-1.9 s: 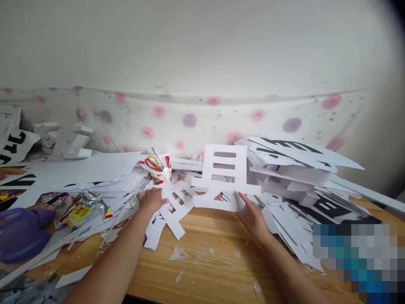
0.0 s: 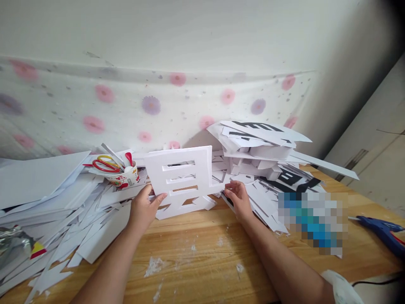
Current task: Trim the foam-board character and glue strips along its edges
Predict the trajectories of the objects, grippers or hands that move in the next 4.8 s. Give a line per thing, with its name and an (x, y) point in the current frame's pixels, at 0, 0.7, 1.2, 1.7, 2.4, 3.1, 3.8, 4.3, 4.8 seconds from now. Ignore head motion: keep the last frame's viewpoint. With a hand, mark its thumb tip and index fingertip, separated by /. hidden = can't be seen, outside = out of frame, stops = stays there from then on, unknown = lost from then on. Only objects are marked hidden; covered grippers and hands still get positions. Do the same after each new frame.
white foam-board character cutout: (180, 184) (189, 183) (192, 181) stops
white foam-board character cutout: (210, 173) (190, 182) (192, 180) (189, 179) hidden hidden hidden hidden hidden
left hand: (165, 194)/(161, 191) (159, 209)/(167, 193) (161, 203)/(164, 193) stops

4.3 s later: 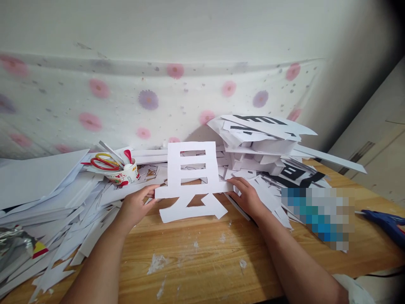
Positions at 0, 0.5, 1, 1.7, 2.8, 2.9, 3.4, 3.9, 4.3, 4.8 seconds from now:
white foam-board character cutout: (192, 177) (192, 177) (192, 180) (191, 180) (190, 179) (189, 178) (200, 182) (200, 183) (198, 187) (199, 188)
left hand: (159, 197)/(160, 187) (161, 198)/(159, 187) (166, 194)/(165, 191) (165, 190)/(161, 195) (164, 189)/(159, 194) (163, 189)/(158, 194) (172, 193)/(167, 200) (173, 193)/(168, 202) (175, 199)/(176, 202) (171, 213)/(172, 196)
right hand: (229, 190)/(226, 181) (230, 190)/(226, 181) (230, 191)/(225, 182) (228, 192)/(225, 182) (227, 193)/(226, 179) (228, 192)/(227, 175) (234, 180)/(230, 188) (234, 181)/(231, 189) (232, 183)/(230, 191) (229, 183)/(229, 191)

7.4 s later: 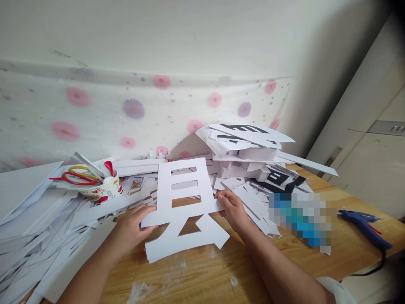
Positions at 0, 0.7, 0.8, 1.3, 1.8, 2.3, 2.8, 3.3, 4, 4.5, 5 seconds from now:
white foam-board character cutout: (185, 198) (185, 200) (184, 202) (174, 215) (174, 244) (176, 243) (173, 243) (183, 248) (179, 241) stops
black utility knife: hidden hidden hidden hidden (221, 204) (221, 204) (221, 204) (221, 204) (221, 204) (221, 204) (234, 217)
left hand: (152, 224)/(156, 211) (154, 226)/(161, 213) (154, 227)/(161, 214) (136, 250)/(147, 233) (135, 288)/(144, 282) (138, 287)/(140, 274) (136, 289)/(141, 275) (145, 298)/(149, 282) (145, 283)/(146, 269) (140, 282)/(146, 264) (175, 263)/(187, 239)
right hand: (218, 195)/(217, 201) (214, 196)/(216, 203) (213, 197)/(215, 202) (207, 205)/(210, 211) (214, 248)/(207, 235) (216, 246)/(210, 235) (216, 245)/(207, 235) (224, 246)/(217, 238) (218, 238)/(210, 229) (219, 237)/(211, 229) (232, 216)/(230, 210)

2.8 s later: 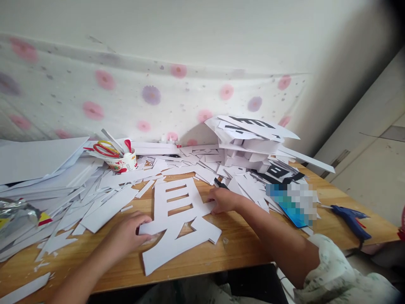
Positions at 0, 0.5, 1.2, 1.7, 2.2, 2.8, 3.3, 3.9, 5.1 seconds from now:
white foam-board character cutout: (179, 209) (187, 213) (184, 208) stops
black utility knife: (221, 184) (221, 184) (221, 184) (221, 184) (232, 198) (239, 202) (238, 220) (241, 219) hidden
left hand: (150, 233)/(154, 226) (157, 240)/(160, 231) (157, 231)/(158, 223) (153, 229)/(158, 220) (180, 220)/(191, 206) (183, 231)/(191, 211) (183, 233)/(191, 212) (181, 225)/(191, 208) (180, 237)/(188, 213)
right hand: (214, 215)/(207, 207) (221, 216)/(215, 210) (216, 211)/(210, 204) (217, 210)/(211, 204) (231, 196)/(229, 191) (232, 196)/(226, 187) (223, 223)/(219, 205) (235, 212)/(226, 207) unknown

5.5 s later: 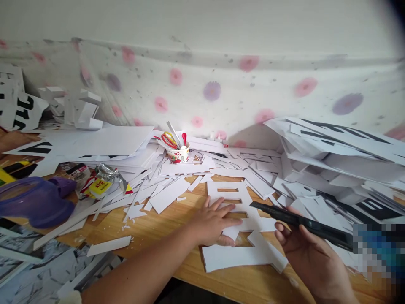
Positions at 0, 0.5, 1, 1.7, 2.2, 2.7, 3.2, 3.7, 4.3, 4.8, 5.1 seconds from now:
black utility knife: (307, 225) (282, 249) (263, 257) (264, 265) (269, 261) (280, 261) (295, 261) (310, 263) (327, 266) (342, 271) (348, 273)
left hand: (238, 249)/(242, 222) (237, 243)/(243, 221) (236, 239)/(245, 222) (234, 238)/(245, 222) (236, 239)/(244, 221) (238, 242)/(244, 222) (237, 242)/(243, 221) (234, 240)/(244, 221) unknown
right hand: (299, 223)/(291, 207) (273, 253)/(269, 238) (244, 270)/(241, 253) (245, 277)/(238, 262) (252, 277)/(243, 258) (273, 283)/(256, 259) (292, 283)/(269, 258) (310, 286)/(281, 260) (322, 286)/(296, 260) (338, 291)/(308, 263) (342, 292)/(312, 264)

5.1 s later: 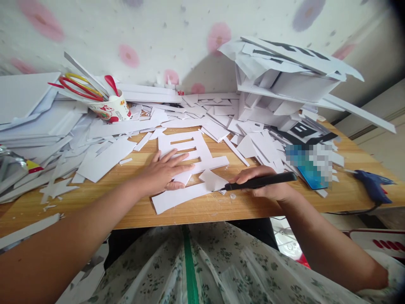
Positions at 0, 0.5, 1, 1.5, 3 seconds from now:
black utility knife: (260, 182) (264, 182) (269, 184) (193, 200) (209, 193)
right hand: (254, 196)/(239, 183) (259, 197)/(242, 184) (251, 198)/(240, 186) (178, 217)/(168, 206) (199, 208)/(189, 196)

